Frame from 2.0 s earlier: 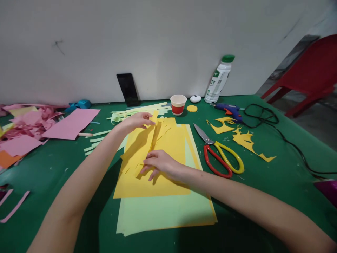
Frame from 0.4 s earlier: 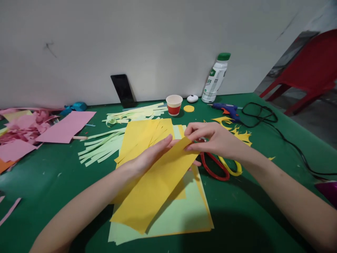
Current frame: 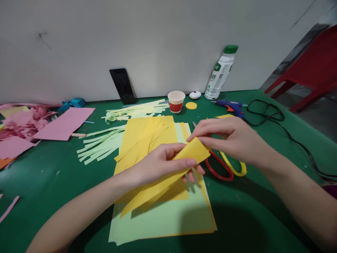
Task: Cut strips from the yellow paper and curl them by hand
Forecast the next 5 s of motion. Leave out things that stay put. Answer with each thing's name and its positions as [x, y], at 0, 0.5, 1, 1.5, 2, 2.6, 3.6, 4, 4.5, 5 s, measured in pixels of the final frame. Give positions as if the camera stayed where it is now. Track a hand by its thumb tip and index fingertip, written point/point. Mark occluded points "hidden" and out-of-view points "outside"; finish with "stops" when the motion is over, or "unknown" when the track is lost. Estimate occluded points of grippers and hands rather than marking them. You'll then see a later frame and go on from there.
wide yellow paper strip: [164, 179] [162, 186] [160, 188] [161, 189] [162, 188] [159, 194] [152, 187] [156, 195] [150, 204] [153, 200]
left hand: [199, 161]/[202, 164] [191, 158]/[188, 163] [187, 156]/[186, 165] [188, 158]/[185, 167] [186, 155]/[184, 165] [188, 158]/[185, 167] [185, 160]/[166, 168] [188, 165]/[174, 176] [189, 180]/[166, 186] [189, 182]/[168, 185]
right hand: [195, 137]/[191, 146] [189, 156]/[195, 162] [190, 155]/[198, 165] [190, 155]/[195, 168] [190, 158]/[197, 165] [193, 164]/[196, 169] [191, 166]/[205, 179] [193, 170]/[201, 175] [198, 153]/[208, 163] [194, 168]/[226, 173]

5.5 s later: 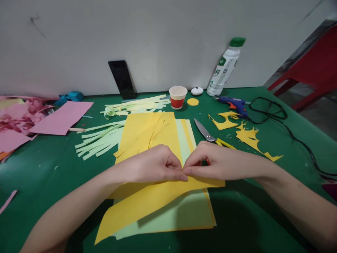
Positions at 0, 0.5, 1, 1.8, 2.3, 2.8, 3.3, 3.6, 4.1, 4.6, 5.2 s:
wide yellow paper strip: [157, 196] [152, 191] [154, 199] [149, 186] [157, 176] [162, 177] [173, 174] [180, 173] [203, 146] [199, 142] [190, 172]
left hand: [193, 183]/[164, 176] [186, 176]/[164, 180] [185, 173]/[160, 175] [183, 171]/[171, 178] [183, 156]/[171, 167] [193, 147]/[189, 173] [196, 153]/[195, 176] [199, 157]/[197, 185] [196, 157]/[188, 184] [189, 160]/[157, 168] [184, 175]/[155, 186]
right hand: [187, 174]/[212, 172] [226, 153]/[245, 169] [188, 166]/[185, 175] [216, 159]/[221, 163] [201, 138]/[207, 147] [188, 131]/[193, 144] [201, 117]/[202, 128] [211, 109]/[211, 120] [239, 92]/[237, 99] [233, 93]/[230, 97] [195, 166]/[207, 181]

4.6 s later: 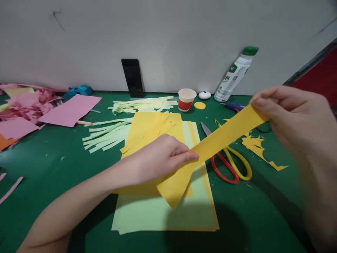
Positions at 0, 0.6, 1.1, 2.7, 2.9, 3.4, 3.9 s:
wide yellow paper strip: [213, 144] [202, 172] [205, 159] hidden [203, 161] [201, 158] [207, 150]
left hand: [204, 160]/[171, 165] [196, 175]/[167, 183] [183, 128]/[183, 131] [185, 135]/[185, 135] [199, 155]/[198, 160] [190, 149]/[188, 155] [168, 124]/[168, 127]
right hand: [250, 99]/[246, 103] [207, 167]/[219, 183] [212, 155]/[213, 166] unknown

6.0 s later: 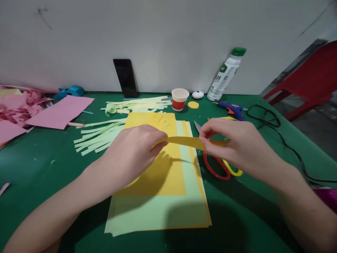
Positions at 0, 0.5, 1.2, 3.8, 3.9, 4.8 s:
wide yellow paper strip: [190, 142] [187, 155] [182, 149] hidden [220, 129] [183, 137]
right hand: [204, 139]/[204, 144] [194, 150]/[193, 156] [201, 139]/[197, 139] unknown

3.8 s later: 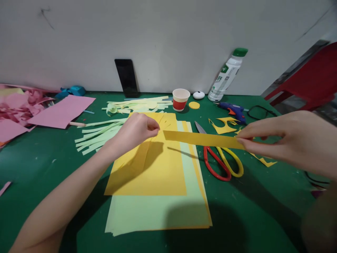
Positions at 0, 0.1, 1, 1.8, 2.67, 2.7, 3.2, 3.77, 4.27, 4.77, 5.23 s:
wide yellow paper strip: hidden [222, 130] [184, 137] [177, 137] [193, 117] [187, 122] [187, 141] [188, 161] [158, 183] [166, 168] [164, 171]
left hand: [156, 130]/[159, 133] [153, 126]/[153, 129] [184, 134]/[184, 125] [177, 124]/[178, 117] [143, 98]/[145, 93] [159, 111]/[162, 101] [195, 157]/[200, 120] [193, 159]/[191, 158] [193, 155]/[169, 175] [189, 154]/[161, 159] [190, 155]/[165, 163]

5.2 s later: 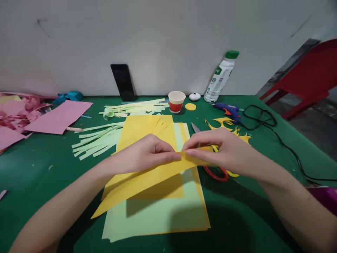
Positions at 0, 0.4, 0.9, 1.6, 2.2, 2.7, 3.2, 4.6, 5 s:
wide yellow paper strip: [158, 174] [189, 146] [193, 153] [188, 153] [191, 153] [191, 147] [192, 147] [191, 145] [179, 148]
left hand: [183, 158]/[159, 166] [176, 147]/[154, 157] [168, 151]/[166, 162] [177, 148]/[178, 152] [177, 148]/[177, 151] [166, 139]/[167, 142] [160, 127]/[162, 129] [161, 124]/[164, 126] [178, 148]/[171, 153]
right hand: [187, 151]/[184, 155] [212, 130]/[212, 132] [198, 147]/[199, 155] [186, 149]/[184, 156] [186, 150]/[188, 158] [190, 142]/[194, 151] [198, 141]/[199, 151] [198, 140]/[195, 147] [183, 145]/[179, 149]

